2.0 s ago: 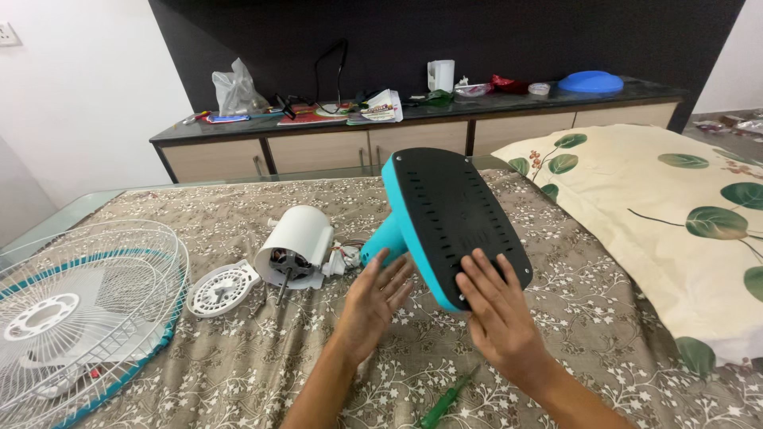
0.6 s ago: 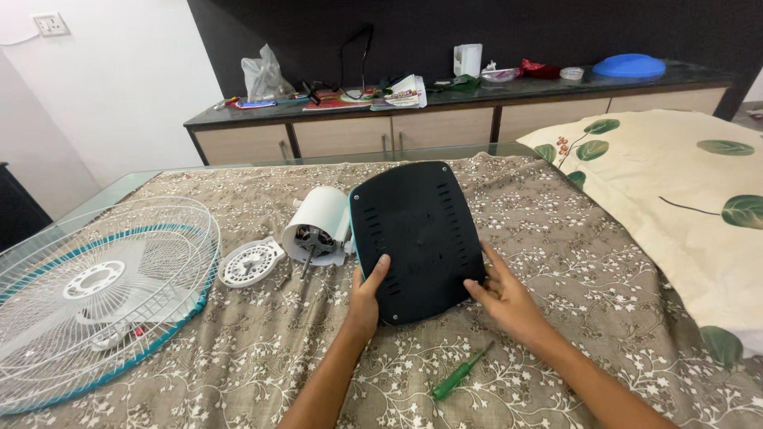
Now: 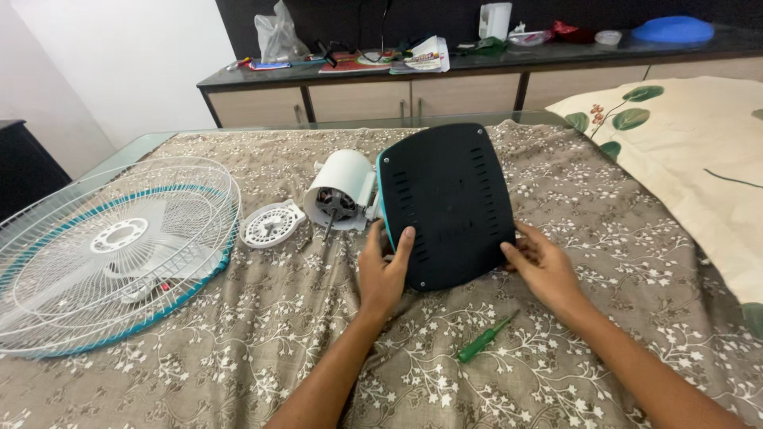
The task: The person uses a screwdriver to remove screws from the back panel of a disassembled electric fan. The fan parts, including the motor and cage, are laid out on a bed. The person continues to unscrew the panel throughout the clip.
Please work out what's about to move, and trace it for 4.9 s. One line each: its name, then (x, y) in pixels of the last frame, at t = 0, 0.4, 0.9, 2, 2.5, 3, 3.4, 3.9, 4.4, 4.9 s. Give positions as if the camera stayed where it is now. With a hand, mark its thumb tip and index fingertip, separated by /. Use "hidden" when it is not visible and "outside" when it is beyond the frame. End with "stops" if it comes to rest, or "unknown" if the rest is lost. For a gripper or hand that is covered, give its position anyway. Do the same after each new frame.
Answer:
green screwdriver: (483, 341) (483, 341) (476, 349) (465, 309) (463, 309) (464, 311) (462, 311) (456, 314) (455, 308) (450, 306)
left hand: (410, 230)/(398, 224) (411, 229)/(395, 217) (405, 230)/(399, 225) (416, 236)/(414, 262) (415, 236)/(417, 255) (415, 235)/(416, 262) (415, 235)/(416, 256) (415, 236)/(415, 255) stops
right hand: (506, 249)/(513, 224) (519, 242)/(518, 227) (471, 368)/(471, 348) (460, 311)/(456, 306) (453, 310)/(455, 297) (456, 311)/(455, 305) (449, 312)/(450, 304) (442, 321)/(444, 311) (440, 316)/(440, 306) (442, 306)/(439, 295)

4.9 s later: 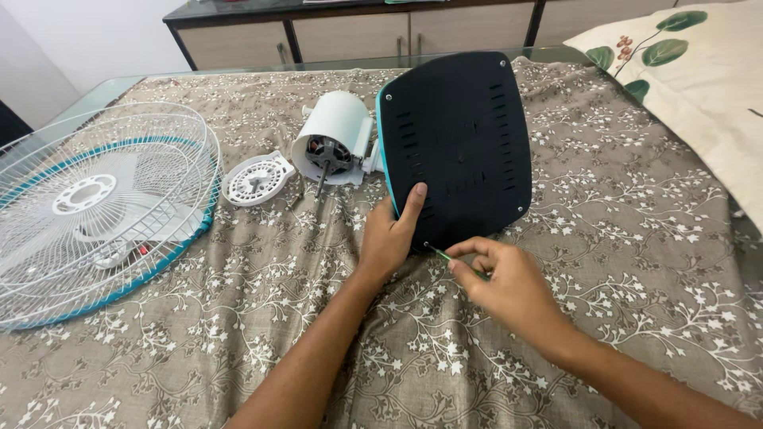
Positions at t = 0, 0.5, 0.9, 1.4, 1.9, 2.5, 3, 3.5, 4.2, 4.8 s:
green screwdriver: (463, 265) (439, 253) (435, 249) (447, 258) (459, 267) (441, 255) (425, 251) (451, 264) (427, 252) (452, 258)
left hand: (420, 187)/(420, 203) (416, 185)/(416, 208) (418, 184)/(418, 201) (418, 184)/(418, 206) (417, 184)/(418, 207) (415, 183)/(417, 209) (415, 185)/(417, 203) (418, 185)/(419, 218) (417, 184)/(416, 225) (417, 185)/(418, 215)
right hand: (453, 265)/(449, 253) (447, 254)/(443, 255) (443, 257)/(438, 253) (461, 292)/(439, 254) (454, 258)/(441, 249) (436, 261)/(434, 243) (439, 276)/(425, 250) (449, 269)/(441, 255) (454, 279)/(434, 245) (440, 264)/(455, 243)

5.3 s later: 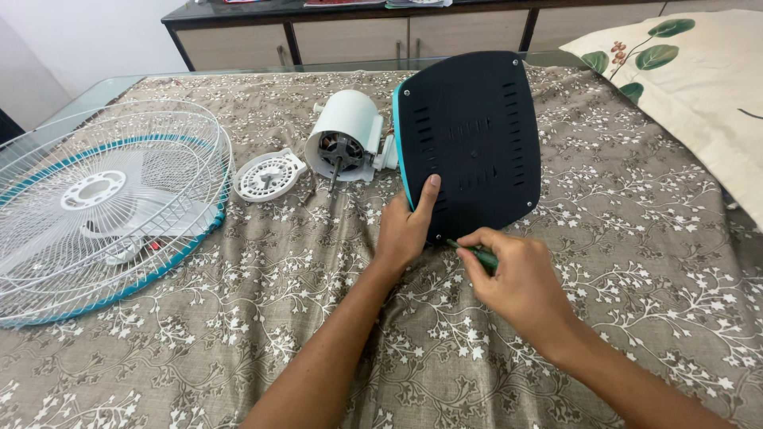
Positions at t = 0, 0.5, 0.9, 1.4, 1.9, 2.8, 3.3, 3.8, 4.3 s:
green screwdriver: (478, 255) (448, 242) (475, 255) stops
right hand: (460, 255)/(457, 243) (474, 275)/(455, 245) (467, 255)/(476, 260) (460, 260)/(468, 251) (459, 266)/(461, 250) (464, 261)/(478, 257) (466, 264)/(474, 253) (450, 272)/(468, 248) (465, 263)/(478, 251)

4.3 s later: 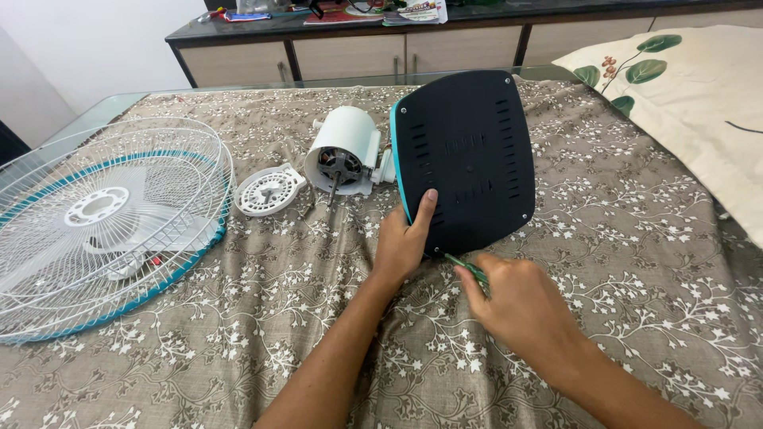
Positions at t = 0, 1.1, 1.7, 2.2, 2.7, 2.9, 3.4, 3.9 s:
right hand: (462, 276)/(474, 265) (465, 269)/(478, 268) (462, 279)/(464, 264) (463, 265)/(478, 271) (460, 275)/(464, 258) (463, 272)/(461, 259) (453, 263)/(472, 257) (464, 276)/(457, 263)

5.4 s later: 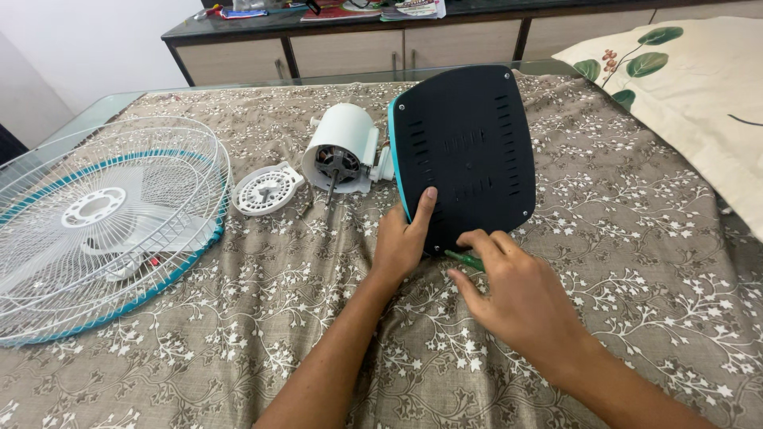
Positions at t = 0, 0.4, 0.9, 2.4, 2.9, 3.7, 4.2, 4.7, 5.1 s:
green screwdriver: (469, 260) (476, 266) (464, 262) (474, 271) (473, 266) (466, 268) (474, 267) (471, 287) (459, 254)
right hand: (452, 273)/(464, 240) (461, 269)/(476, 266) (463, 272)/(464, 258) (476, 274)/(462, 271) (465, 266)/(475, 270) (453, 280)/(456, 264) (461, 273)/(465, 258) (457, 296)/(447, 275) (451, 266)/(450, 245)

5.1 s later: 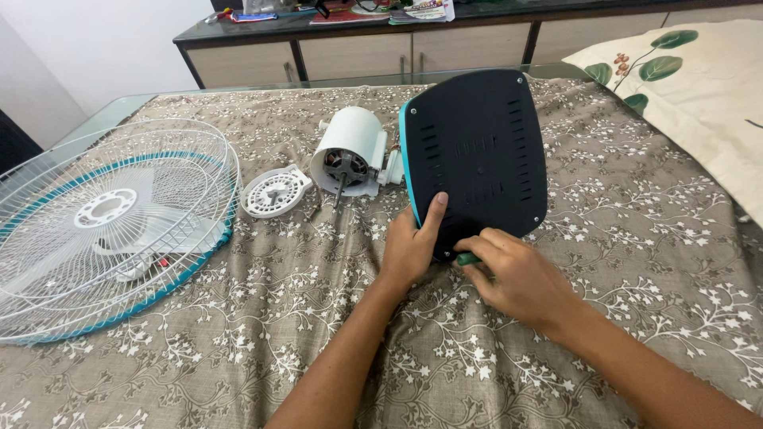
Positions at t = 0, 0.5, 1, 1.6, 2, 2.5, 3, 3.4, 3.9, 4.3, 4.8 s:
green screwdriver: (469, 259) (473, 268) (469, 268) (473, 267) (472, 273) (474, 270) (471, 270) (490, 266) (599, 197) (658, 200) (688, 187)
small silver screw: (447, 254) (447, 257) (444, 255) (446, 257) (448, 255) (449, 255) (452, 257) (464, 253) (578, 192) hidden hidden
left hand: (441, 196)/(440, 223) (442, 196)/(438, 218) (442, 196)/(438, 226) (442, 197)/(439, 223) (443, 198)/(440, 228) (443, 196)/(438, 221) (446, 198)/(442, 223) (445, 196)/(441, 218) (447, 195)/(443, 215) (442, 197)/(436, 217) (442, 199)/(436, 206)
right hand: (461, 271)/(460, 250) (453, 267)/(453, 253) (449, 265)/(451, 255) (451, 265)/(453, 255) (452, 268)/(451, 255) (453, 269)/(457, 258) (453, 272)/(459, 260) (466, 262)/(472, 255) (581, 201)/(582, 192) (635, 203)/(644, 198) (671, 172)/(671, 167)

